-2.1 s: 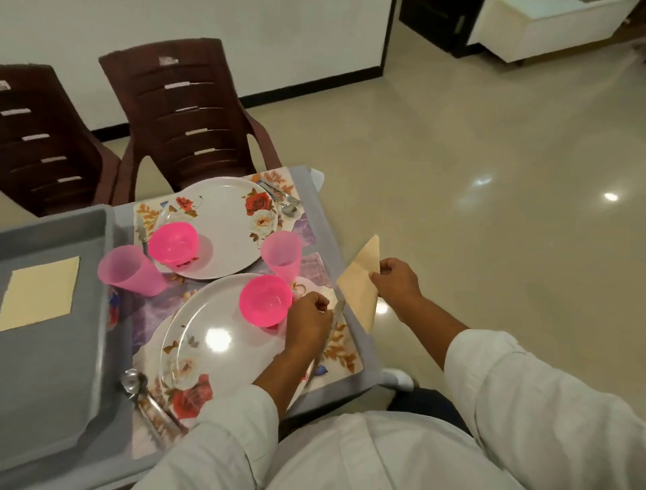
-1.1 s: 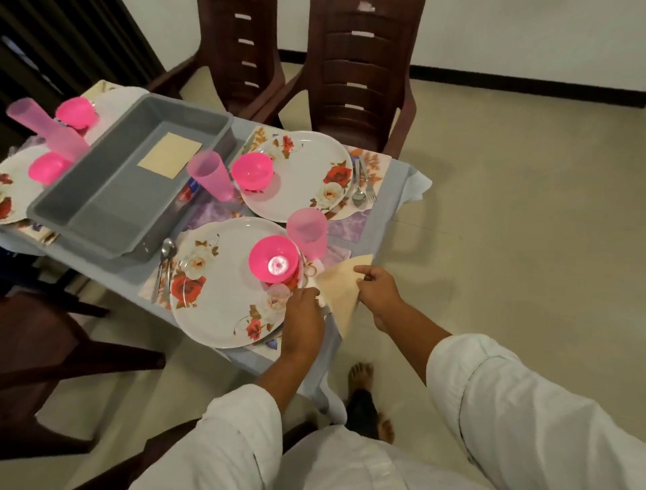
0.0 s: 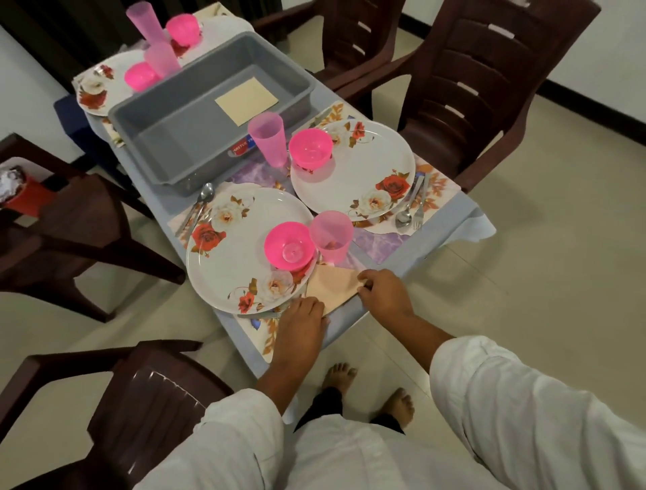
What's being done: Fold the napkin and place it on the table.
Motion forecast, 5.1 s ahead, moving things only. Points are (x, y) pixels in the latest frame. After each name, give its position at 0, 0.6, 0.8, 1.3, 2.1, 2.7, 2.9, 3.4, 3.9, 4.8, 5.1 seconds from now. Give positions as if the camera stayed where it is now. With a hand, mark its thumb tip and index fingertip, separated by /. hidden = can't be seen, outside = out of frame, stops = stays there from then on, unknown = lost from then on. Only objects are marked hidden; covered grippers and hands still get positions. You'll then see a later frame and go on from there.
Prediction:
pale yellow napkin: (246, 101) (246, 101) (246, 101) (246, 101) (247, 103) (247, 101) (247, 107) (216, 75) (284, 73) (408, 152) (409, 164)
left hand: (325, 318)/(319, 312) (340, 287)/(332, 271) (328, 249)/(319, 237) (260, 114)/(260, 114) (238, 117)/(235, 130) (243, 111)/(241, 115) (240, 108)/(236, 116) (209, 64)/(209, 58) (262, 55)/(266, 54) (377, 139)/(381, 133) (370, 159)/(382, 150)
right hand: (361, 286)/(360, 275) (374, 253)/(374, 242) (375, 217)/(373, 210) (307, 112)/(307, 112) (266, 100)/(269, 100) (269, 104)/(271, 107) (269, 106)/(270, 110) (249, 62)/(262, 68) (310, 57)/(303, 52) (463, 125)/(461, 121) (462, 122)/(452, 125)

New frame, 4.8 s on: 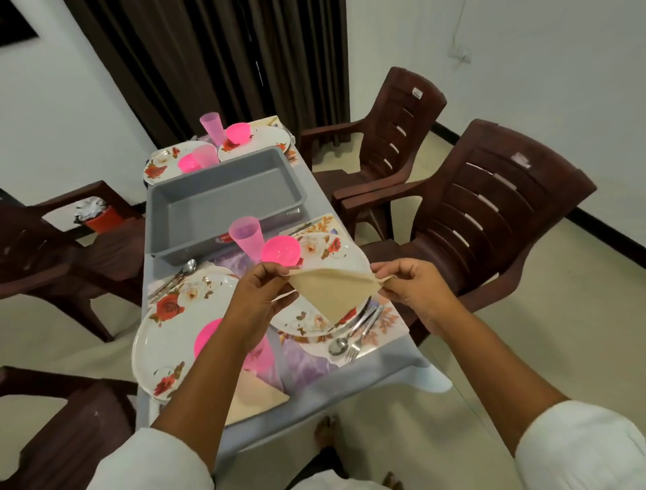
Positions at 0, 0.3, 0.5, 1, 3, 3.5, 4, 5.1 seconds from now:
pale yellow napkin: (334, 290) (335, 300) (342, 308) (342, 357) (315, 218) (308, 218) (298, 217) (289, 216)
gray plastic tray: (224, 204) (224, 204) (224, 204) (224, 204) hidden (221, 191) (222, 182) (210, 156)
left hand: (287, 279)/(289, 275) (282, 293)/(291, 289) (292, 296)/(289, 289) (315, 357)/(314, 356) unknown
right hand: (381, 283)/(376, 279) (380, 279)/(372, 279) (371, 288)/(373, 283) (366, 340)/(366, 336) (323, 214)/(325, 213) (318, 214)/(320, 210) (307, 206)/(316, 211) (302, 127)/(293, 150)

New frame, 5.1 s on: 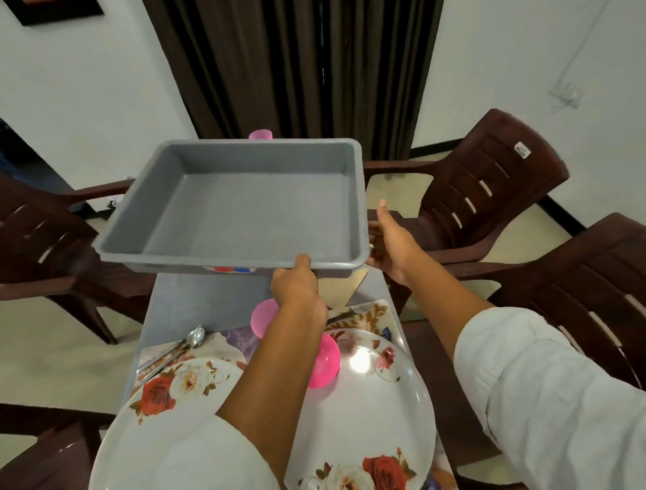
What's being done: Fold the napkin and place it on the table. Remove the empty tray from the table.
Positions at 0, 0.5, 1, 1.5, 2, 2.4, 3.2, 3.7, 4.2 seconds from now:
gray plastic tray: (247, 207) (359, 179) outside outside outside outside (509, 51) (439, 46) (373, 50)
left hand: (306, 261)/(303, 263) (402, 282)/(398, 280) outside outside outside outside (513, 90)/(507, 95) (439, 81)/(438, 83) (376, 86)/(375, 87)
right hand: (378, 206)/(357, 229) (477, 245)/(476, 243) outside outside outside outside (524, 82)/(515, 82) (447, 68)/(444, 71) (387, 75)/(380, 75)

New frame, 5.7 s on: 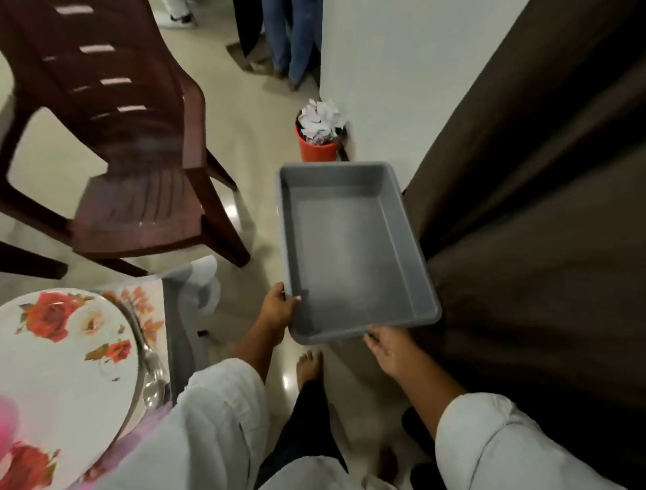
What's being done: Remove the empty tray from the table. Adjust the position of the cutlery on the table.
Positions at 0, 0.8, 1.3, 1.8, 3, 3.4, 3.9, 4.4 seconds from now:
gray plastic tray: (351, 251) (350, 251) (344, 237) (334, 223) stops
left hand: (297, 298)/(295, 291) (291, 300)/(291, 295) (307, 324)/(290, 315) outside outside outside outside outside
right hand: (367, 332)/(371, 320) (355, 309)/(360, 305) (344, 326)/(353, 318) outside outside outside outside outside

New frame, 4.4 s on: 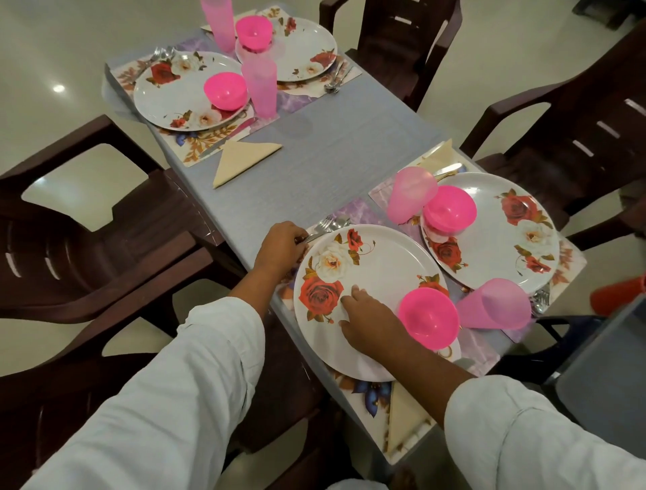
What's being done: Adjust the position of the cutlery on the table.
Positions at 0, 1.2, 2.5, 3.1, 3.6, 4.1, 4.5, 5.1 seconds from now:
steel spoon and fork: (540, 299) (540, 299) (556, 284) (534, 278) (532, 282) (532, 283) (540, 292) (546, 287)
left hand: (305, 240)/(307, 237) (392, 255)/(384, 241) (586, 320)/(567, 315) (544, 317)/(542, 299) (532, 326)/(535, 303) (528, 332)/(537, 303) (541, 339)/(542, 318) (427, 413)/(416, 392)
right hand: (339, 318)/(343, 298) (413, 257)/(419, 244) (589, 277)/(580, 273) (564, 273)/(555, 253) (567, 285)/(556, 263) (566, 285)/(554, 267) (556, 302)/(554, 299) (455, 380)/(443, 369)

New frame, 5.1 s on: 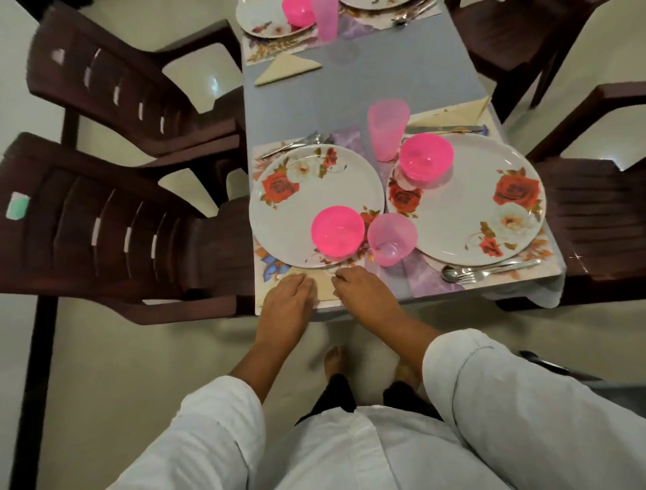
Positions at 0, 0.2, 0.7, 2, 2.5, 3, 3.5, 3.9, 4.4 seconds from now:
steel table knife: (339, 283) (339, 283) (338, 269) (326, 278) (320, 279) (310, 280) (315, 276) (315, 271) (312, 278)
left hand: (306, 305)/(305, 285) (308, 304)/(307, 284) (306, 302)/(306, 284) (298, 312)/(298, 299) (300, 305)/(297, 297) (292, 308)/(293, 295) (292, 294)/(293, 280) (292, 296)/(294, 283) (317, 220)/(317, 203)
right hand: (347, 301)/(341, 286) (349, 294)/(343, 282) (349, 287)/(347, 274) (371, 320)/(362, 292) (358, 308)/(353, 292) (343, 280)/(340, 279) (345, 283)/(339, 265) (343, 287)/(339, 265) (334, 218)/(344, 202)

